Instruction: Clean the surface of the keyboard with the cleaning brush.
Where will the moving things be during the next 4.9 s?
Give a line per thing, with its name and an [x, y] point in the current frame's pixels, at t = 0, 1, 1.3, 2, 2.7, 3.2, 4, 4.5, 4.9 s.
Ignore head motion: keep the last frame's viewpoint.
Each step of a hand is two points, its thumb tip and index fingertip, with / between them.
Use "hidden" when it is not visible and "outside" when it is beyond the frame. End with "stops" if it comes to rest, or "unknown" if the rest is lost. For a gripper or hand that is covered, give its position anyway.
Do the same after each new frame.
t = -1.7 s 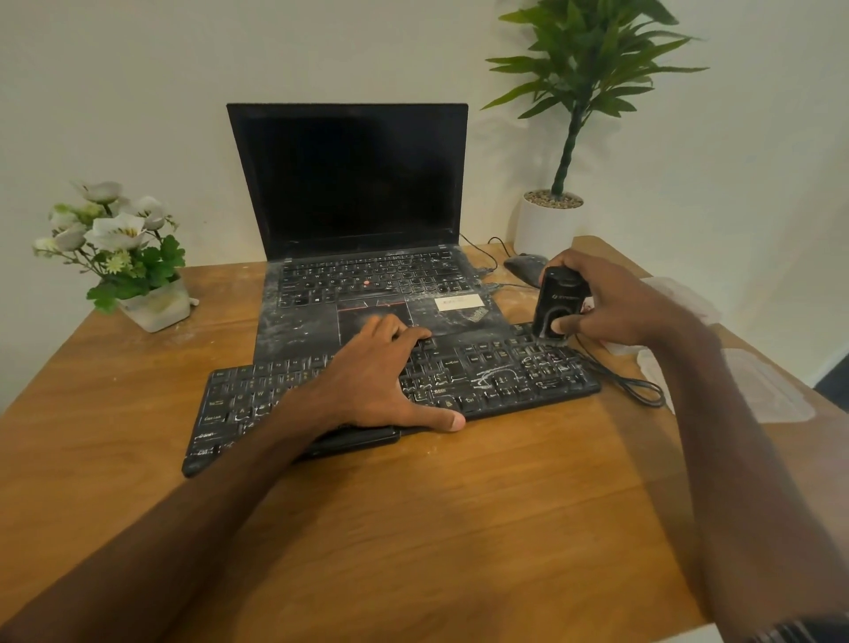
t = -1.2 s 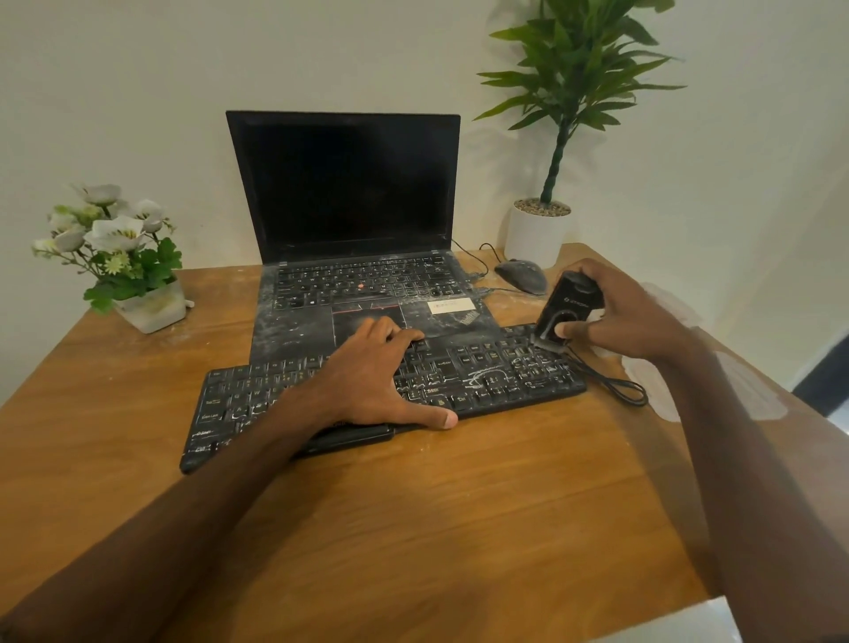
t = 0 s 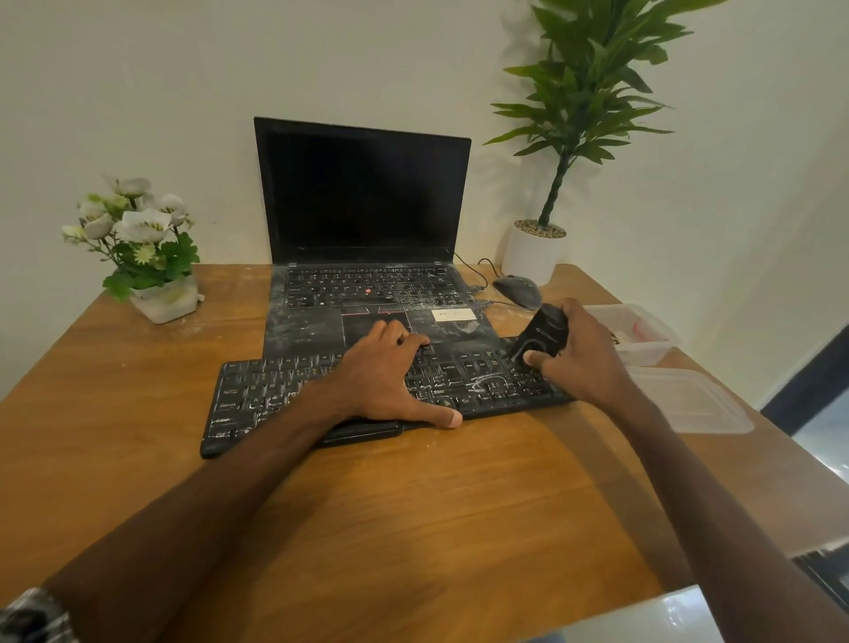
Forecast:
black cleaning brush: [539, 338] [541, 338] [526, 339] [511, 353] [486, 341] [489, 355] [494, 358] [566, 329] [566, 323]
right hand: [526, 359]/[546, 318] [524, 357]/[547, 315] [511, 360]/[531, 315] [498, 376]/[517, 328] [478, 365]/[476, 313] [483, 379]/[475, 328] [485, 379]/[491, 331] [557, 349]/[575, 303] [556, 343]/[577, 300]

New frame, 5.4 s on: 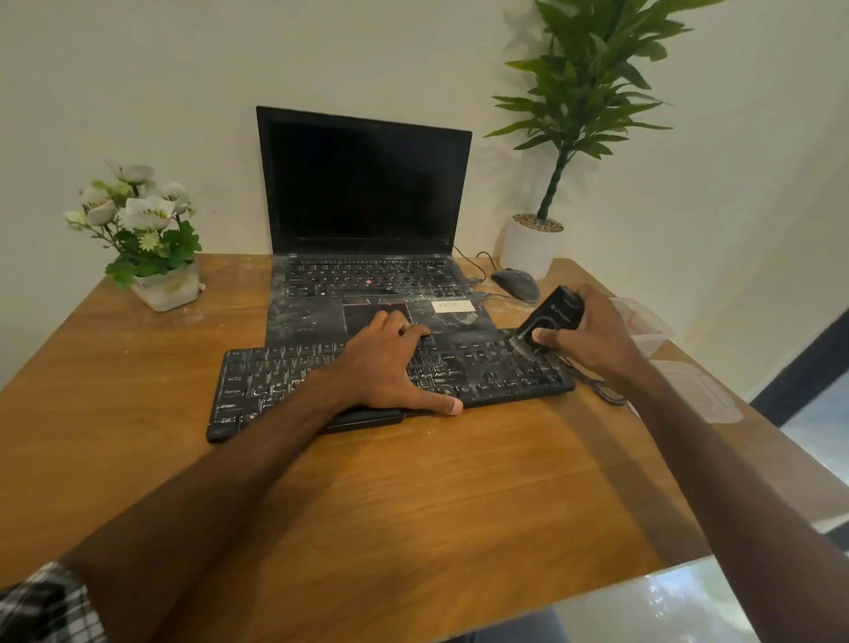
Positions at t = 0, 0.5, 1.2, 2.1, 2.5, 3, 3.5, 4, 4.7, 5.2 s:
black cleaning brush: [548, 320] [494, 335] [482, 333] [457, 326] [451, 335] [455, 325] [387, 340] [406, 343] [397, 327] [336, 353]
left hand: [455, 408]/[428, 326] [456, 409]/[427, 326] [353, 433]/[341, 327] [328, 435]/[320, 335] stops
right hand: [534, 337]/[559, 301] [483, 356]/[500, 306] [469, 353]/[483, 304] [445, 349]/[457, 302] [437, 359]/[449, 312] [441, 346]/[455, 297] [375, 366]/[382, 313] [399, 368]/[397, 315] [389, 351]/[389, 298] [328, 377]/[322, 326]

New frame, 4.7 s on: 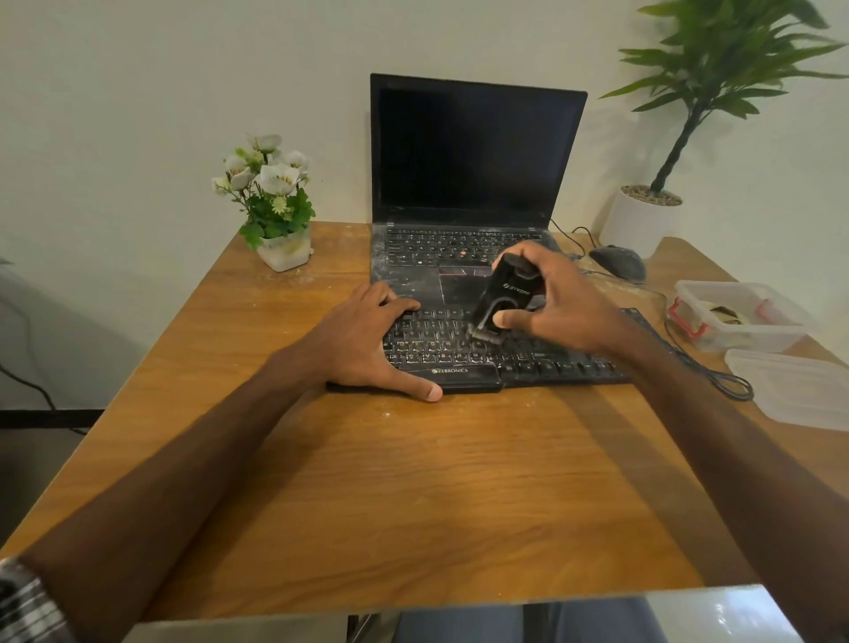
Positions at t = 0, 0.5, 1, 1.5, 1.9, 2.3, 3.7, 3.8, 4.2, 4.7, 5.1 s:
black cleaning brush: [504, 297] [444, 318] [469, 301] [445, 312] [408, 314] [455, 284] [401, 310] [388, 312] [369, 310] [434, 305] [386, 312]
left hand: [435, 392]/[420, 301] [436, 391]/[417, 305] [428, 394]/[415, 299] [366, 400]/[361, 300] [369, 398]/[363, 299] [354, 399]/[360, 301] [354, 395]/[352, 296] stops
right hand: [495, 320]/[498, 267] [435, 340]/[432, 291] [458, 327]/[459, 271] [436, 338]/[434, 288] [399, 339]/[398, 289] [443, 308]/[450, 256] [394, 336]/[388, 280] [382, 337]/[378, 282] [358, 335]/[363, 278] [427, 333]/[422, 279] [380, 339]/[375, 282]

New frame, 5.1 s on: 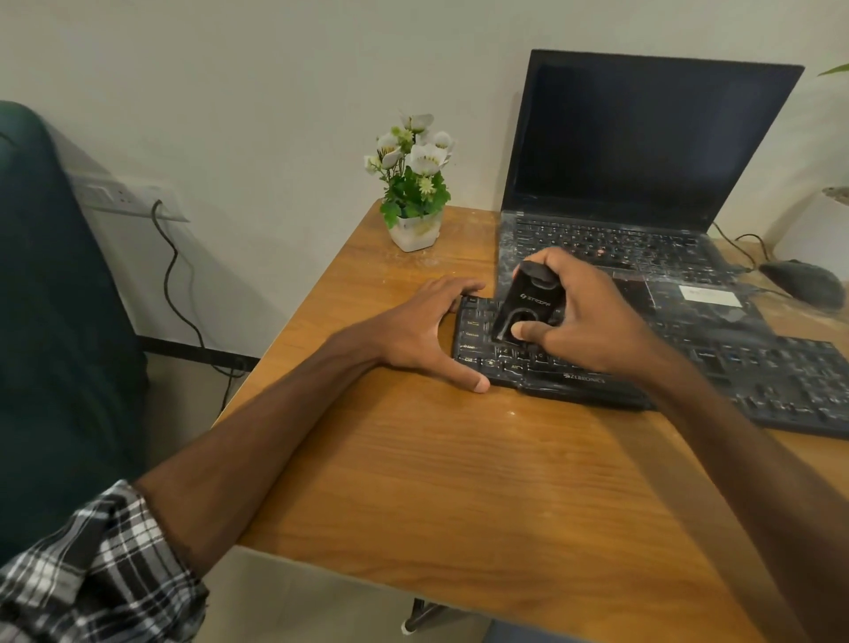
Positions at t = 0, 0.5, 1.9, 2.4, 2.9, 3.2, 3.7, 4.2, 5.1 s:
black cleaning brush: [527, 305] [481, 298] [464, 300] [546, 315] [528, 308] [584, 312] [533, 313] [557, 298] [586, 321]
right hand: [516, 333]/[519, 272] [466, 316]/[484, 265] [458, 324]/[455, 271] [542, 339]/[526, 281] [523, 338]/[519, 279] [579, 345]/[565, 284] [525, 341]/[520, 281] [557, 326]/[538, 266] [578, 350]/[564, 290]

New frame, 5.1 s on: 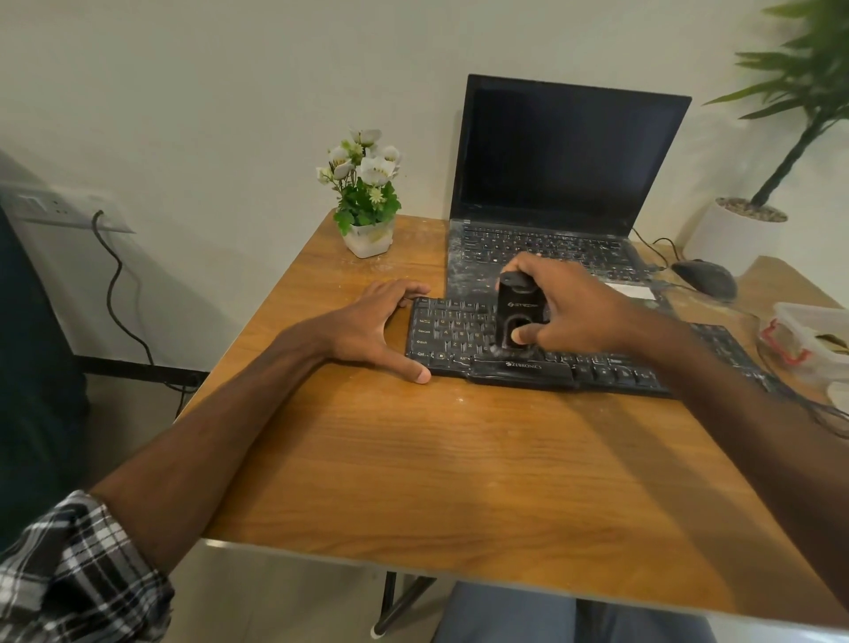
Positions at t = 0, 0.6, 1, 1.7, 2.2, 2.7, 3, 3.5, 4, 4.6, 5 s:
black cleaning brush: [520, 313] [534, 312] [571, 305] [566, 314] [627, 322] [615, 318] [659, 327] [665, 324] [678, 318] [700, 322] [688, 326]
left hand: [423, 376]/[429, 292] [424, 377]/[430, 292] [425, 378]/[432, 292] [548, 388]/[530, 297] [556, 388]/[548, 300] [557, 389]/[546, 300] [554, 389]/[546, 300] [553, 388]/[546, 300] [553, 388]/[547, 301] [554, 388]/[547, 301] [644, 394]/[611, 301]
right hand: [515, 338]/[501, 286] [534, 338]/[518, 283] [570, 332]/[552, 280] [562, 340]/[548, 286] [624, 348]/[607, 296] [615, 342]/[598, 291] [659, 352]/[643, 300] [667, 348]/[650, 297] [685, 341]/[661, 295] [696, 350]/[686, 295] [686, 345]/[671, 290]

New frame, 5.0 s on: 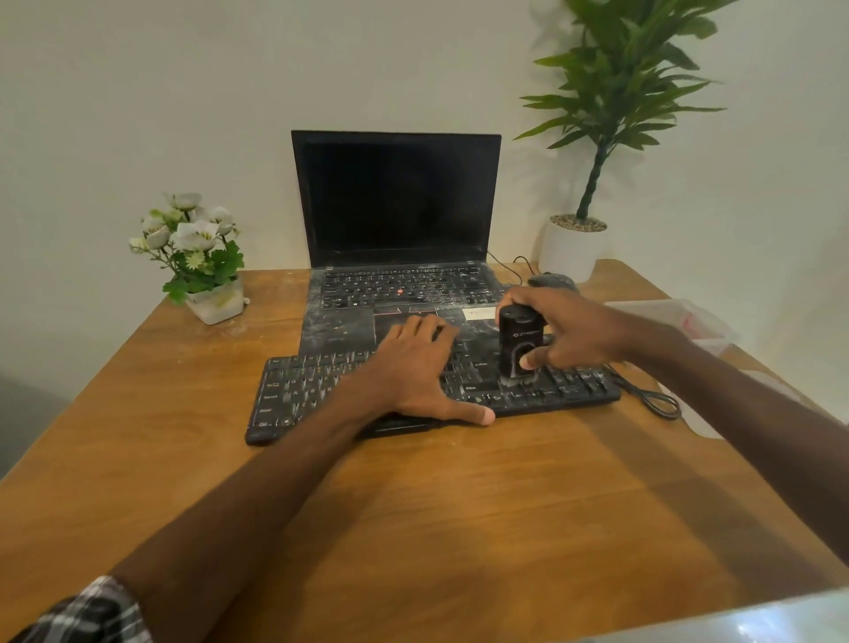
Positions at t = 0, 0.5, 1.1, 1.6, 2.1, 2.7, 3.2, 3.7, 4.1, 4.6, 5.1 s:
black cleaning brush: [520, 343] [585, 343] [581, 344] [601, 341] [613, 353] [613, 360] [586, 361] [585, 369] [567, 366] [562, 373] [552, 376]
right hand: [521, 363]/[500, 312] [589, 367]/[569, 320] [580, 371]/[563, 322] [599, 369]/[589, 323] [606, 379]/[605, 336] [605, 386]/[605, 341] [580, 392]/[575, 341] [579, 397]/[571, 347] [563, 394]/[557, 344] [557, 402]/[547, 349] [546, 406]/[533, 350]

